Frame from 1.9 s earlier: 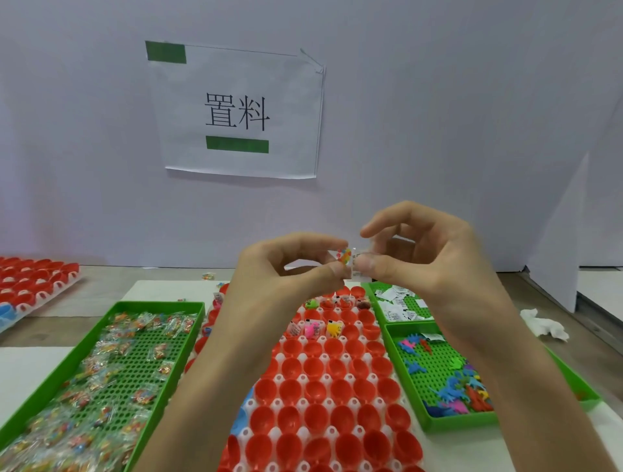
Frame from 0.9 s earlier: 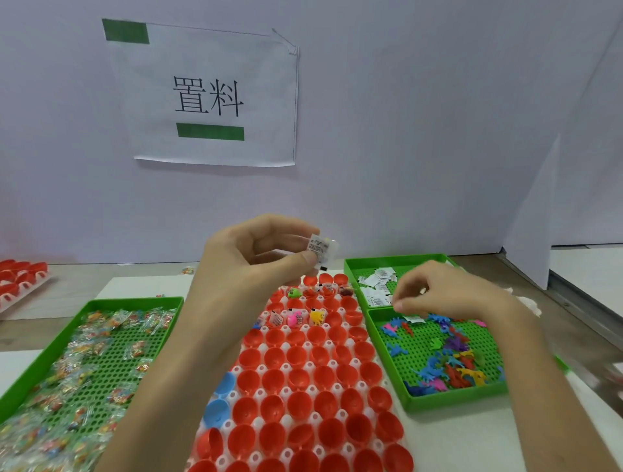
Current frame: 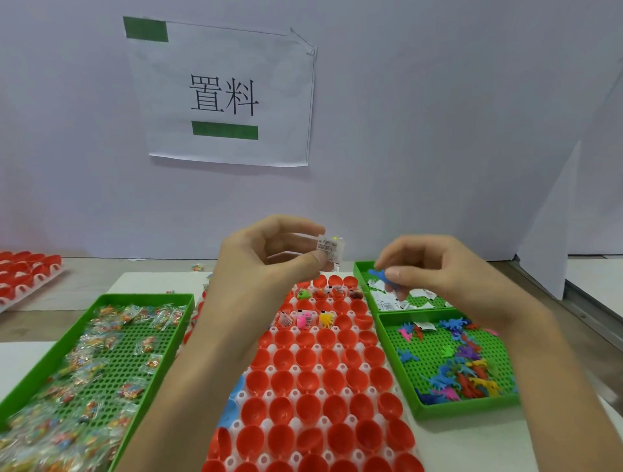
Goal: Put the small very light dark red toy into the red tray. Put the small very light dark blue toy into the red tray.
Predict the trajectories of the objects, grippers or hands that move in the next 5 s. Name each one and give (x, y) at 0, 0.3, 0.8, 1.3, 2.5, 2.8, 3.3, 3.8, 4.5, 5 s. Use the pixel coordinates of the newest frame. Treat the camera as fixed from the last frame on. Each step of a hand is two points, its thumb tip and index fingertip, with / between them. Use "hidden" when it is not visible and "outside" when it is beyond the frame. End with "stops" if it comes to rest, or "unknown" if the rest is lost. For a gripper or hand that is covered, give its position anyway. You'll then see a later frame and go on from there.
blue plastic animal toy: (383, 277) (366, 244) (343, 237) (339, 235) (330, 274) (343, 296) (343, 319) stops
clear packet of colorful candy: (337, 246) (339, 236) (337, 236) (334, 240) (325, 274) (342, 296) (342, 318) stops
white printed paper slip: (328, 250) (330, 238) (333, 237) (332, 240) (325, 274) (341, 295) (340, 316) stops
left hand: (326, 256)/(328, 232) (333, 247)/(327, 229) (343, 250)/(336, 235) (351, 254)/(337, 241) (325, 283)/(328, 253) (306, 263)/(301, 233) (305, 260)/(298, 234) (304, 261)/(300, 237) (303, 261)/(308, 253) (302, 260)/(307, 255)
right hand: (384, 275)/(377, 274) (376, 245)/(368, 233) (349, 244)/(347, 236) (341, 244)/(345, 238) (327, 277)/(331, 272) (343, 295)/(339, 295) (335, 311)/(337, 314) (334, 310)/(338, 312) (339, 306)/(335, 310) (338, 306)/(330, 300)

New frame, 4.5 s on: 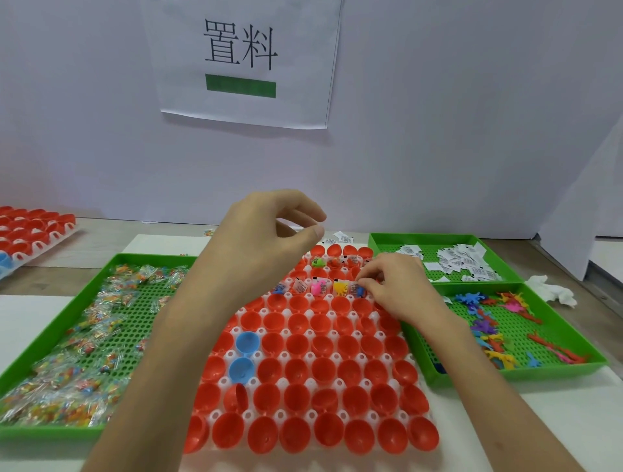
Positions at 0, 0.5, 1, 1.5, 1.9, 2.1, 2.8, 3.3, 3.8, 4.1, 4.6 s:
clear packet of colorful candy: hidden hidden hidden hidden hidden hidden hidden (175, 250) (237, 225) (313, 213) (362, 220)
white printed paper slip: hidden hidden hidden hidden hidden hidden (403, 276) (425, 257) (432, 240) (405, 210) (367, 212)
left hand: (326, 222)/(332, 214) (325, 222)/(330, 216) (325, 221)/(328, 215) (313, 217)/(319, 213) (217, 237)/(221, 230) (175, 285)/(174, 262) (149, 302)/(173, 280) (185, 255)/(185, 240) (251, 229)/(251, 215) (322, 214)/(315, 199) (368, 225)/(367, 194)
right hand: (355, 275)/(351, 279) (354, 275)/(345, 269) (353, 275)/(345, 272) (351, 274)/(346, 272) (371, 259)/(365, 259) (436, 255)/(427, 247) (406, 275)/(397, 276) (419, 256)/(426, 245) (433, 237)/(431, 237) (405, 215)/(413, 208) (371, 219)/(379, 213)

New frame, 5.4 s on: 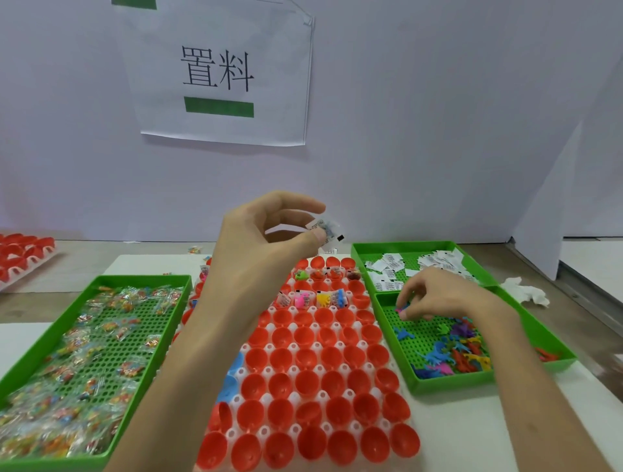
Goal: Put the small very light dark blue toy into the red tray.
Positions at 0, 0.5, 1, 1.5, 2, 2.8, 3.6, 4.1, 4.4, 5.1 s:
pink plastic animal toy: hidden hidden (372, 250) (343, 235) (345, 216) (340, 207) (342, 204) (334, 203) (341, 202) (355, 247)
clear packet of colorful candy: (321, 232) (309, 222) (306, 230) (318, 232) (327, 215) (342, 216) (344, 212) (335, 208) (343, 204) (354, 246)
white printed paper slip: (326, 230) (313, 219) (310, 229) (320, 229) (331, 211) (345, 218) (347, 205) (338, 196) (343, 192) (362, 241)
left hand: (330, 230)/(328, 207) (316, 218)/(312, 197) (311, 227)/(307, 204) (331, 228)/(325, 208) (347, 228)/(339, 194) (342, 213)/(347, 201) (349, 207)/(340, 195) (340, 208)/(333, 195) (349, 211)/(337, 198) (367, 253)/(357, 220)
right hand: (397, 320)/(398, 312) (401, 322)/(393, 315) (372, 255)/(369, 242) (354, 232)/(353, 224) (359, 206)/(350, 195) (348, 200)/(349, 198) (344, 219)/(340, 185) (346, 206)/(344, 164) (358, 193)/(355, 161) (364, 253)/(359, 238)

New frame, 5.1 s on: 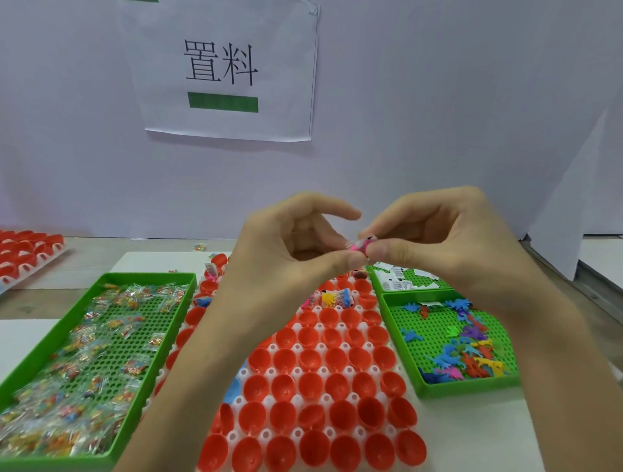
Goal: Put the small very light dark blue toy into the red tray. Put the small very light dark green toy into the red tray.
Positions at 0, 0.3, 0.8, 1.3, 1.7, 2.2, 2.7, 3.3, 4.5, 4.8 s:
pink plastic animal toy: (360, 247) (362, 261) (368, 300) stops
clear packet of colorful candy: (359, 246) (362, 262) (368, 300) stops
white printed paper slip: (367, 241) (364, 258) (368, 297) stops
left hand: (372, 255)/(362, 220) (335, 244)/(334, 229) (303, 222)/(307, 214) (303, 222)/(307, 214) (297, 219)/(302, 213) (298, 224)/(305, 218) (295, 225)/(301, 219) (155, 304)/(155, 280) (158, 305)/(165, 301) (159, 298)/(166, 292)
right hand: (368, 255)/(364, 239) (360, 259)/(362, 255) (359, 297)/(360, 294) (356, 299)/(356, 296) (355, 299)/(356, 297) (354, 298)/(358, 297) (356, 296)/(355, 287) (417, 268)/(402, 264) (399, 280)/(397, 293) (393, 280)/(395, 292)

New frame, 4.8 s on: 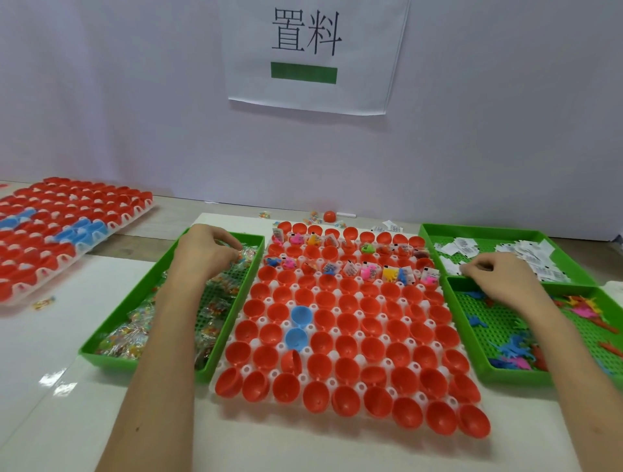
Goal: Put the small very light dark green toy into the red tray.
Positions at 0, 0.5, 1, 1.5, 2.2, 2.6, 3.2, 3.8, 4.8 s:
light blue plastic dinosaur toy: (477, 321) (477, 321) (477, 321) (477, 321) (477, 321) (477, 321) (499, 294) (429, 205) (426, 194)
clear packet of colorful candy: (243, 255) (281, 242) (383, 249) (416, 229) (404, 220) hidden hidden (421, 216) (421, 193)
white printed paper slip: (455, 268) (465, 264) (470, 236) (421, 213) (406, 213) (412, 221) (407, 221) (417, 207) (419, 190)
left hand: (236, 254)/(243, 249) (274, 239)/(280, 236) (380, 239)/(387, 226) (411, 228)/(418, 211) (400, 222)/(404, 200) (405, 226)/(411, 206) (402, 226)/(407, 203) (418, 219)/(418, 192) (429, 201)/(426, 175)
right hand: (458, 264)/(460, 277) (465, 261)/(463, 259) (473, 234)/(474, 224) (433, 217)/(436, 209) (468, 223)/(461, 222) (481, 330)/(474, 316) (501, 297)/(498, 294) (438, 209)/(442, 198) (434, 195)/(440, 191)

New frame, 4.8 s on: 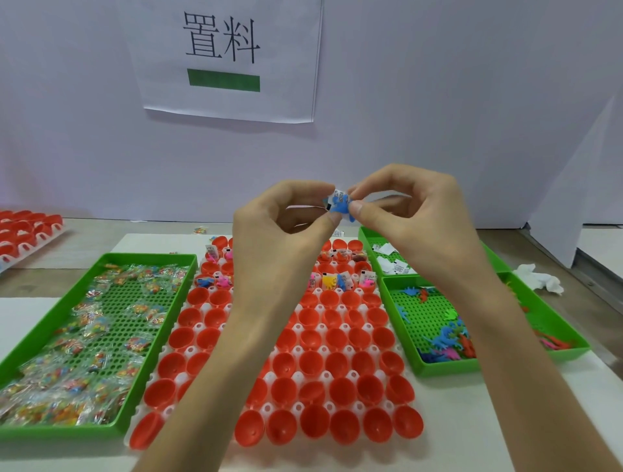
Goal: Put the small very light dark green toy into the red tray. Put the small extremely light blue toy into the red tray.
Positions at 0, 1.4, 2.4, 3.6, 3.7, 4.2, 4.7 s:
light blue plastic dinosaur toy: (340, 203) (327, 213) (181, 307) (186, 321) stops
clear packet of colorful candy: (337, 202) (326, 211) (183, 304) (190, 316) stops
white printed paper slip: (335, 200) (325, 209) (182, 302) (190, 315) stops
clear packet of colorful candy: hidden hidden hidden hidden hidden (160, 269) (216, 257)
left hand: (343, 210)/(336, 185) (330, 224)/(327, 207) (152, 266)/(150, 260) (142, 302)/(170, 287) (150, 300)/(168, 285) (148, 261)/(177, 239) (216, 235)/(237, 222)
right hand: (349, 203)/(353, 199) (333, 214)/(333, 203) (186, 300)/(181, 299) (280, 239)/(275, 244) (345, 225)/(339, 227) (395, 270)/(394, 267) (402, 258)/(401, 253)

